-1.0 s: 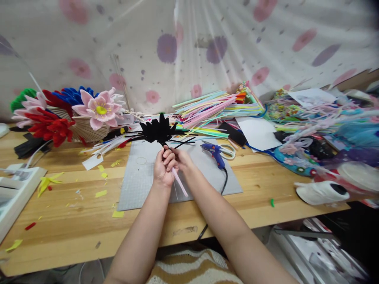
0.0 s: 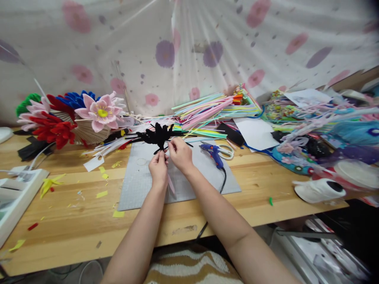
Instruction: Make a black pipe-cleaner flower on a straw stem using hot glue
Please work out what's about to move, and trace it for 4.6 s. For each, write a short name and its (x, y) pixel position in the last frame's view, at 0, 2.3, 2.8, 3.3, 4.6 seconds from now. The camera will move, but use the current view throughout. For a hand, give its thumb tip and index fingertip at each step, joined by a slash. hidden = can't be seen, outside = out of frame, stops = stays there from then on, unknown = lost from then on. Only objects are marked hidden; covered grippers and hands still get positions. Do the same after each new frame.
black pipe-cleaner flower with pink stem: (160, 140) (160, 136) (167, 136) (159, 138) (171, 136)
black wrapping pipe cleaner: (168, 143) hidden (156, 158) (151, 172) hidden

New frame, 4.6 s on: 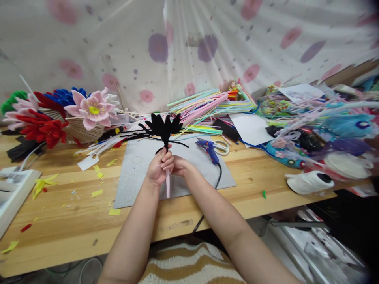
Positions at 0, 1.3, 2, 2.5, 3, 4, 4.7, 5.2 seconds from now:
black pipe-cleaner flower with pink stem: (165, 133) (160, 134) (162, 136) (161, 135) (157, 136) (165, 134) (159, 134) (160, 134)
black wrapping pipe cleaner: hidden (178, 148) (157, 151) (150, 162) (182, 144) hidden hidden (179, 150)
left hand: (165, 148)/(168, 145) (165, 153)/(162, 152) (166, 151)/(168, 151) (164, 154)/(162, 155) (161, 152)/(162, 151) (165, 151)/(164, 153) (166, 152)/(165, 155) (165, 152)/(165, 152)

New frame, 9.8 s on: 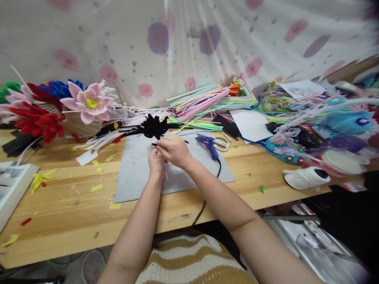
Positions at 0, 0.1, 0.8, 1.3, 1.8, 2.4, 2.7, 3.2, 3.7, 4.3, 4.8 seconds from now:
black pipe-cleaner flower with pink stem: (154, 129) (153, 131) (157, 126) (156, 127) (155, 129) (152, 129) (150, 128) (152, 132) (146, 169) (129, 152) (149, 164)
black wrapping pipe cleaner: (155, 144) (164, 143) (157, 149) (153, 153) (165, 145) (168, 142) (170, 141) (173, 143) (170, 157) (161, 151) (154, 146)
curved black pipe cleaner: (175, 137) (175, 137) (175, 137) (175, 137) (175, 137) (175, 137) (175, 137) (175, 137) (175, 137) (166, 136) (164, 136)
left hand: (162, 144)/(162, 150) (161, 145)/(164, 149) (168, 145)/(166, 149) (164, 142)/(167, 147) (162, 145)/(161, 149) (162, 146)/(161, 149) (163, 143)/(165, 147) (160, 149)/(161, 151) (166, 160)/(168, 160) (144, 135)/(145, 135) (148, 149)/(149, 146)
right hand: (155, 146)/(156, 149) (167, 141)/(166, 145) unknown

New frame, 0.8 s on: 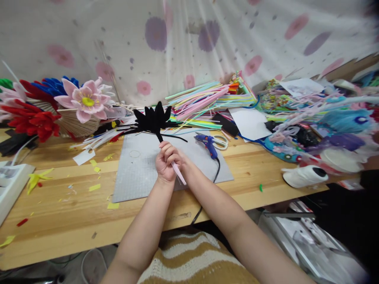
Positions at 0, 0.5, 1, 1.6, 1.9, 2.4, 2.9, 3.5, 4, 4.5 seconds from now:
black pipe-cleaner flower with pink stem: (155, 125) (154, 125) (153, 127) (150, 128) (147, 127) (150, 131) (144, 168) (126, 151) (147, 163) (150, 165)
black wrapping pipe cleaner: (155, 148) (151, 152) (163, 144) (166, 140) (169, 140) (171, 142) (168, 156) (159, 150) (152, 145) (158, 148)
curved black pipe cleaner: (174, 136) (174, 136) (174, 136) (174, 136) (174, 136) (174, 136) (174, 136) (165, 134) (162, 135) (165, 141)
left hand: (166, 144)/(164, 149) (162, 141)/(165, 146) (160, 144)/(159, 148) (161, 145)/(160, 148) (161, 142)/(163, 146) (158, 148)/(160, 150) (164, 159)/(166, 159) (141, 134)/(143, 134) (146, 148)/(147, 145) (150, 151)/(153, 150)

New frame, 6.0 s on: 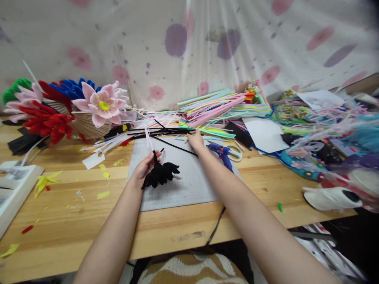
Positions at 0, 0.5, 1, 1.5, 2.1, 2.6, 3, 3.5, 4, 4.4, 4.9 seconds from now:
black pipe-cleaner flower with pink stem: (159, 170) (161, 173) (162, 179) (163, 182) (164, 182) (164, 182) (164, 184) (164, 184) (162, 187) stops
black wrapping pipe cleaner: (161, 151) (168, 155) (170, 154) (171, 155) (170, 155) (171, 156) (171, 157) (171, 159) (172, 160) stops
yellow pipe cleaner: (201, 126) (200, 125) (184, 117) (183, 117) (187, 110) (187, 118) (188, 119) (180, 115) (180, 125) (176, 126) (177, 129)
left hand: (155, 154)/(158, 151) (160, 156)/(164, 155) (164, 156)/(167, 156) (165, 158)/(168, 156) (165, 158)/(167, 157) (165, 159)/(167, 157) (166, 160)/(168, 160) (166, 161)/(168, 159) (167, 165)/(167, 163) (167, 166)/(167, 164) (167, 166)/(170, 163)
right hand: (188, 134)/(191, 135) (179, 137)/(181, 139) (167, 139)/(168, 139) (165, 138)/(167, 138) (165, 140)/(167, 138) (165, 142)/(167, 139) (164, 147)/(167, 144) (162, 148)/(168, 142) (170, 131)/(173, 130) (186, 114)/(182, 113) (178, 128)/(177, 126)

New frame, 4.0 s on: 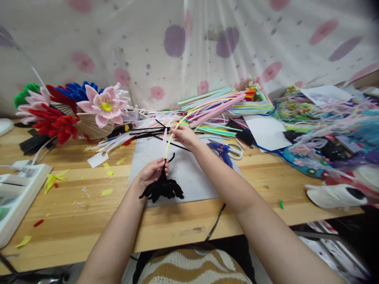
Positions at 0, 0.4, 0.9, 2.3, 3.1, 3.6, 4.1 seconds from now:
yellow pipe cleaner: (179, 124) (175, 125) (176, 128) (174, 138) (173, 146) stops
right hand: (170, 130)/(172, 129) (185, 113)/(181, 112) (177, 127)/(176, 125) (174, 139)/(178, 135) (174, 131)/(173, 134) (176, 133)/(175, 133) (170, 138)/(170, 139)

